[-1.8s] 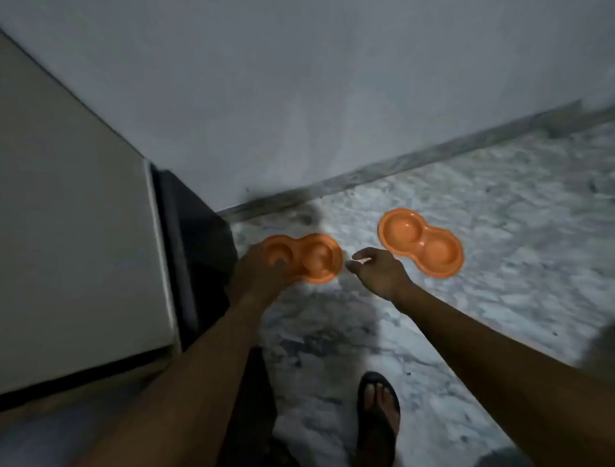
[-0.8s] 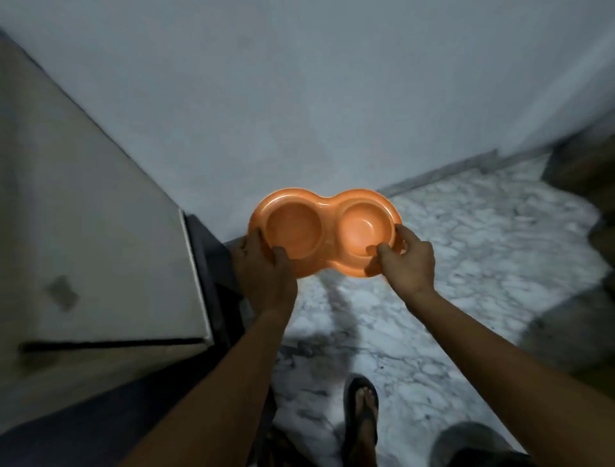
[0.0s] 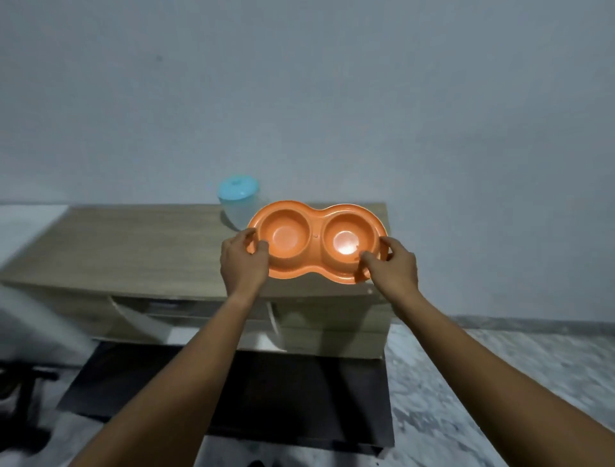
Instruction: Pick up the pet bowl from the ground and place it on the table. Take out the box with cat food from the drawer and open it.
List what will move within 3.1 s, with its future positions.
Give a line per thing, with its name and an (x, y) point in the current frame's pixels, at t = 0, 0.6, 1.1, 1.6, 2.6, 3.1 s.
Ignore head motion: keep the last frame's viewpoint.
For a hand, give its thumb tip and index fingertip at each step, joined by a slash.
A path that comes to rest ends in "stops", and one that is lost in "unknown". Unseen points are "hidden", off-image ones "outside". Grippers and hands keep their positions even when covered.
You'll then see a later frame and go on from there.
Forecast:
orange double pet bowl: (316, 242) (220, 254) (222, 255) stops
clear plastic cat food box: hidden hidden hidden hidden (157, 316) (99, 318)
clear box lid with blue seal: hidden hidden hidden hidden (158, 312) (103, 308)
left hand: (262, 239)/(254, 228) (179, 251)/(177, 248) (183, 250)/(180, 248) (123, 325)/(123, 326) (151, 321)/(146, 315) (89, 305)/(90, 312)
right hand: (360, 250)/(378, 236) (243, 252)/(262, 246) (246, 251)/(266, 250) (168, 323)/(171, 318) (175, 313)/(177, 309) (119, 322)/(111, 319)

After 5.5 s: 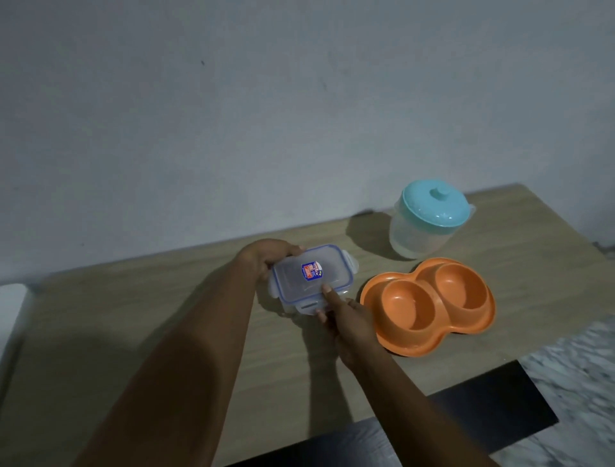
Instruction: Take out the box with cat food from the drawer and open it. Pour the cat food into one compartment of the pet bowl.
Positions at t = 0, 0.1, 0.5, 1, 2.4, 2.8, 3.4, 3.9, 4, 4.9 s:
clear plastic cat food box: (312, 285) (312, 285) (315, 284) (315, 284) (428, 269) (469, 277) (456, 281) (454, 282) (454, 282) (459, 283)
clear box lid with blue seal: (312, 274) (312, 274) (313, 269) (330, 326) (300, 362) stops
left hand: (305, 253)/(304, 266) (306, 253)/(307, 265) (312, 242)/(300, 250) (333, 364)/(329, 345) (426, 368)/(386, 312) (459, 357)/(406, 293) (444, 353)/(390, 291) (439, 351)/(383, 292) stops
right hand: (321, 289)/(321, 301) (323, 289)/(325, 302) (320, 293)/(330, 307) (365, 335)/(356, 332) (455, 269)/(449, 231) (488, 280)/(481, 236) (475, 288)/(468, 240) (472, 291)/(466, 244) (472, 289)/(466, 243) (477, 294)/(476, 249)

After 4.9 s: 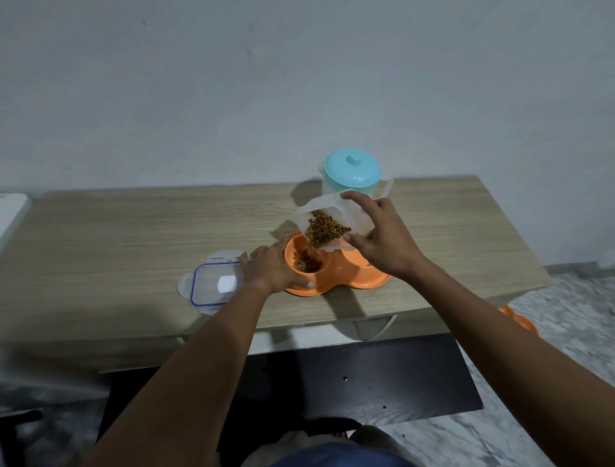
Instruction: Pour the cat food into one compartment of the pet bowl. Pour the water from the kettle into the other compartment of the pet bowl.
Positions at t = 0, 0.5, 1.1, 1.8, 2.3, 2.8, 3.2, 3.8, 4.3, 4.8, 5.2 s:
clear plastic cat food box: (331, 222) (338, 209) (279, 200) stops
clear water jug with blue lid: (350, 178) (350, 178) (350, 178) (350, 178) (351, 179) (353, 185) (391, 190) (405, 210) (409, 212) (414, 214) (417, 216)
left hand: (317, 283)/(294, 238) (320, 282)/(296, 235) (316, 279)/(291, 233) (316, 282)/(293, 237) (335, 276)/(311, 230) stops
right hand: (343, 233)/(343, 193) (355, 218)/(367, 185) (300, 197)/(299, 189) (331, 205)/(328, 198) (369, 151)/(378, 160) (370, 163)/(379, 183) (407, 164)/(420, 185) (411, 186)/(443, 198) (402, 193)/(445, 197) (404, 196)/(447, 200) (405, 199)/(447, 202)

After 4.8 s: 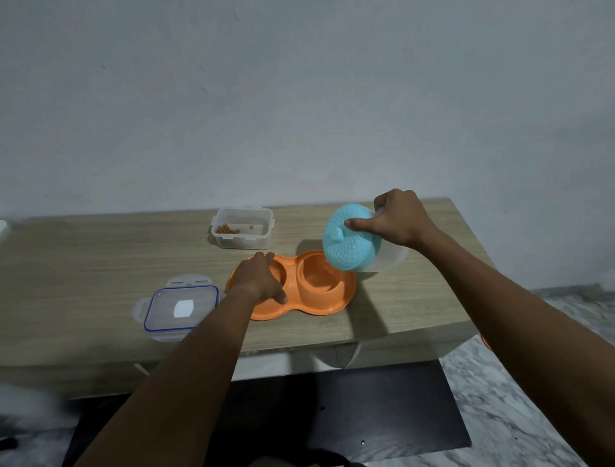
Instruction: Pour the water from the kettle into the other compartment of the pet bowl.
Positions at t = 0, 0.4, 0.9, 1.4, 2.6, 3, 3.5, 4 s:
clear water jug with blue lid: (360, 239) (363, 241) (365, 239) (366, 238) (367, 237) (357, 229) (327, 208) (320, 212)
right hand: (348, 222)/(388, 225) (349, 224)/(389, 227) (351, 222)/(391, 225) (352, 221)/(393, 223) (356, 220)/(395, 224) (359, 206)/(395, 219) (339, 185)/(363, 207) (351, 198)/(365, 210)

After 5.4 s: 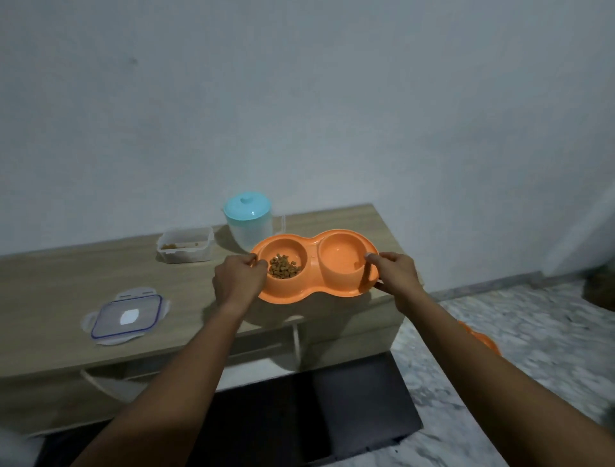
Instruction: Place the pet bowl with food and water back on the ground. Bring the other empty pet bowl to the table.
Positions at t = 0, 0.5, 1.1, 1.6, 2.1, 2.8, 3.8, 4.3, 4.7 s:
orange double pet bowl: (314, 266) (529, 269) (565, 274) (468, 302) (418, 337) (424, 339) stops
orange double pet bowl: (482, 340) (482, 340) (482, 340) (482, 340) (482, 340) (482, 340) (493, 300) (538, 231) (458, 245)
left hand: (263, 258)/(256, 251) (474, 252)/(456, 245) (520, 265)/(505, 256) (446, 302)/(439, 302) (399, 344)/(394, 339) (442, 332)/(433, 327) (478, 293)/(467, 287) (514, 221)/(498, 211) (448, 246)/(420, 234)
right hand: (366, 253)/(372, 256) (602, 266)/(595, 270) outside (493, 307)/(494, 307) (433, 338)/(435, 338) (459, 336)/(463, 334) (524, 306)/(529, 302) (602, 238)/(606, 230) (524, 243)/(526, 228)

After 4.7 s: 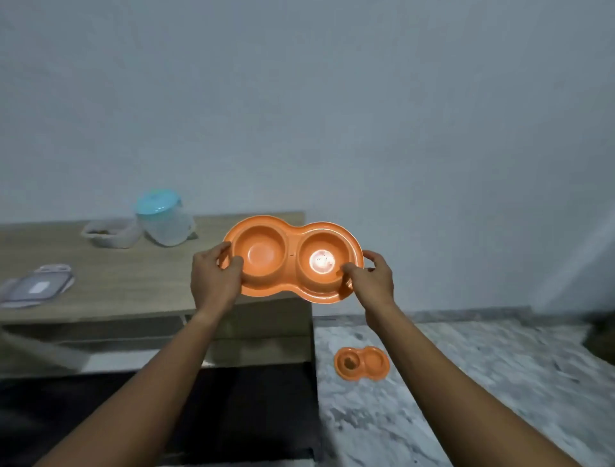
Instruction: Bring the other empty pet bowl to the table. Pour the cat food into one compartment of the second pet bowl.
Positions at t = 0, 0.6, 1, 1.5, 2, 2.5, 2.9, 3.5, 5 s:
orange double pet bowl: (292, 259) (138, 274) (145, 282) stops
left hand: (239, 257)/(232, 243) (61, 276)/(60, 270) (74, 277)/(77, 275) (80, 280)/(74, 288) (77, 280)/(70, 289) (72, 275)/(75, 276) (77, 291)/(87, 263) stops
right hand: (342, 262)/(361, 248) (154, 263)/(175, 253) (148, 269)/(168, 261) (101, 225)/(125, 234) (101, 237)/(109, 223) (103, 227)/(117, 209) (97, 229)/(113, 208) (71, 229)/(94, 205) (83, 240)/(89, 212)

